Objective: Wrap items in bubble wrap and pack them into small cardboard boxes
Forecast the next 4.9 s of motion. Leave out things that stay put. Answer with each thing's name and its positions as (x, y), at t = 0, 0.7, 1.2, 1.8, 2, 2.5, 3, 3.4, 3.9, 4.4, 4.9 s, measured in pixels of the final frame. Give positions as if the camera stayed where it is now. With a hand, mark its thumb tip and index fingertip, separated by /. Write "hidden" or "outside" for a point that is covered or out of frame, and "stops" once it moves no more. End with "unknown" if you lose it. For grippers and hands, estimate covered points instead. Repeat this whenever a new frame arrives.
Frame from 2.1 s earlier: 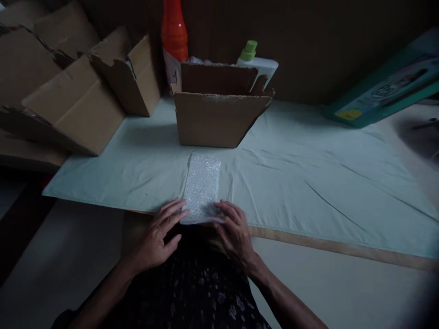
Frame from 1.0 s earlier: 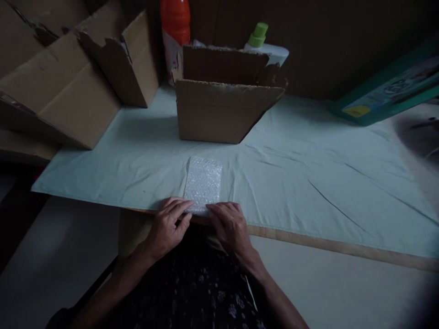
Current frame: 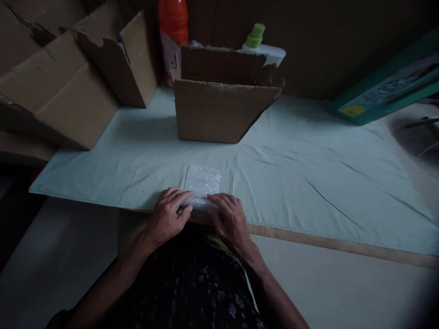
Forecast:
bubble wrap sheet: (203, 189) (197, 194) (196, 193) (197, 196) (192, 198) (200, 207) (220, 190) (303, 22) hidden hidden hidden
cardboard box with red packet: (222, 98) (222, 98) (222, 98) (222, 98) (222, 98) (222, 98) (222, 98) (222, 98) (221, 91) (225, 88) (222, 99)
left hand: (189, 204)/(196, 194) (187, 196)/(189, 182) (182, 207)/(180, 191) (187, 208)/(180, 189) (194, 209)/(196, 199) (197, 218)/(200, 207) (206, 207)/(211, 182) (198, 101)/(205, 85) (196, 106)/(211, 103) (197, 107)/(211, 88) (197, 121)/(189, 103)
right hand: (211, 207)/(205, 197) (208, 200)/(204, 193) (207, 195)/(208, 189) (209, 201)/(210, 203) (204, 209)/(206, 207) (209, 208)/(209, 203) (243, 187)/(240, 186) (324, 19)/(336, 14) (231, 90)/(237, 89) (246, 88)/(245, 91) (245, 128)/(248, 117)

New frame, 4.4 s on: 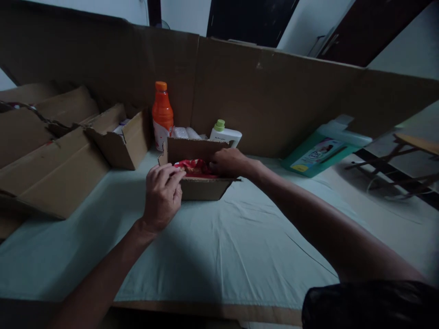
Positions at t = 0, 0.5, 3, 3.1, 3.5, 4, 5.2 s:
cardboard box with red packet: (198, 172) (195, 170) (340, 183) stops
cardboard box with tissue packs: (120, 137) (120, 137) (120, 137) (120, 137) (120, 137) (127, 136) (163, 216)
left hand: (177, 183)/(187, 171) (178, 187)/(171, 170) (194, 246)/(199, 233) (197, 249)/(202, 236) (154, 216)/(161, 205) (126, 136)/(129, 136) unknown
right hand: (215, 163)/(215, 163) (219, 190)/(221, 180) unknown

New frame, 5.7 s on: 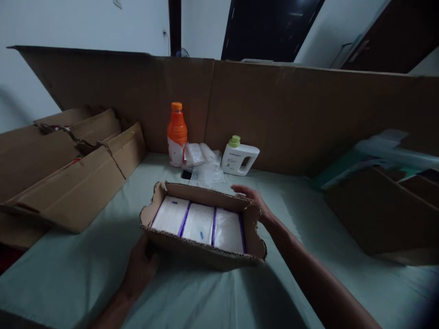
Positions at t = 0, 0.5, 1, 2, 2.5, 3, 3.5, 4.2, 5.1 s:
cardboard box with tissue packs: (201, 227) (203, 230) (190, 225) (199, 227) (202, 216) (207, 217) stops
bubble wrap sheet: (210, 176) (233, 174) (277, 238) (281, 235) (281, 235) (269, 230) outside (182, 287) (175, 280)
left hand: (156, 252)/(159, 236) (156, 250)/(159, 237) (157, 251)/(157, 236) (155, 251)/(159, 233) (171, 240)/(166, 225) (167, 259)/(164, 237) outside/(200, 280) (148, 278)/(148, 249) (139, 281)/(138, 280)
right hand: (235, 197)/(229, 191) (245, 172)/(250, 174) (258, 208)/(257, 203) (243, 238)/(236, 223) (239, 247)/(226, 218) (275, 236)/(278, 233) unknown

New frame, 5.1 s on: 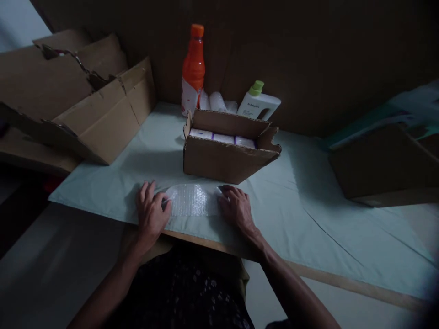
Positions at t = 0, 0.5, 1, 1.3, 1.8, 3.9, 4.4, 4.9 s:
cardboard box with tissue packs: (228, 148) (228, 148) (228, 148) (228, 148) (228, 148) outside outside hidden
bubble wrap sheet: (194, 200) (203, 204) (227, 134) (227, 139) (227, 139) hidden hidden hidden
left hand: (167, 199)/(166, 199) (173, 199)/(180, 192) (193, 126)/(195, 132) (193, 136)/(196, 140) unknown
right hand: (222, 196)/(220, 193) (240, 206)/(230, 198) (263, 140)/(254, 140) (260, 143)/(253, 147) (279, 137)/(269, 130) outside (437, 291)/outside (249, 209)/(246, 198)

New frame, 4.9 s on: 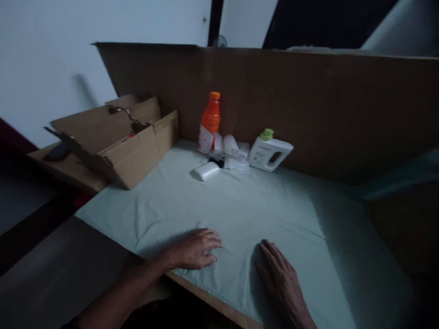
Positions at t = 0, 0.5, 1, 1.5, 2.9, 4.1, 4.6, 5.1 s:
cardboard box with rice cracker bag: (129, 159) (129, 159) (113, 151) (160, 195) (165, 200) (240, 168) stops
bubble wrap sheet: (206, 170) (206, 170) (206, 170) hidden hidden (270, 199) (217, 238) (204, 239)
left hand: (213, 255)/(223, 247) (175, 191)/(180, 188) (175, 192)/(179, 190) (141, 234)/(141, 246) unknown
right hand: (261, 263)/(257, 247) (188, 184)/(184, 177) (138, 147)/(135, 147) (178, 218)/(171, 219) (212, 204)/(210, 208) (275, 198)/(274, 202) (237, 229)/(229, 227) (223, 237)/(224, 223)

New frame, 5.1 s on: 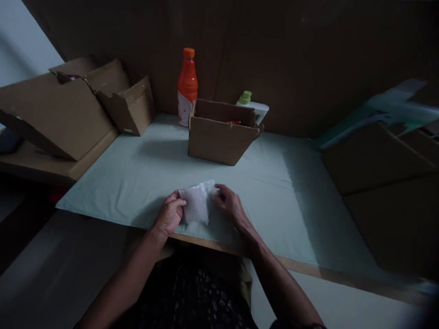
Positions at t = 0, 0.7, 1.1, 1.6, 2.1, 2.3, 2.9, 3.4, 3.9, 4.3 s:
bubble wrap sheet: (198, 202) (218, 184) (202, 201) (201, 201) (200, 200) (200, 200) (203, 202) (204, 195) (205, 197) (205, 200)
left hand: (186, 202)/(186, 194) (197, 213)/(194, 213) (192, 223)/(194, 220) (173, 226)/(176, 212) (166, 231)/(186, 214) (168, 231)/(188, 214) (190, 225)/(199, 219) (194, 209)/(195, 198) (191, 216)/(197, 213) (195, 205)/(200, 201)
right hand: (214, 197)/(214, 186) (241, 159)/(241, 159) (218, 173)/(216, 168) unknown

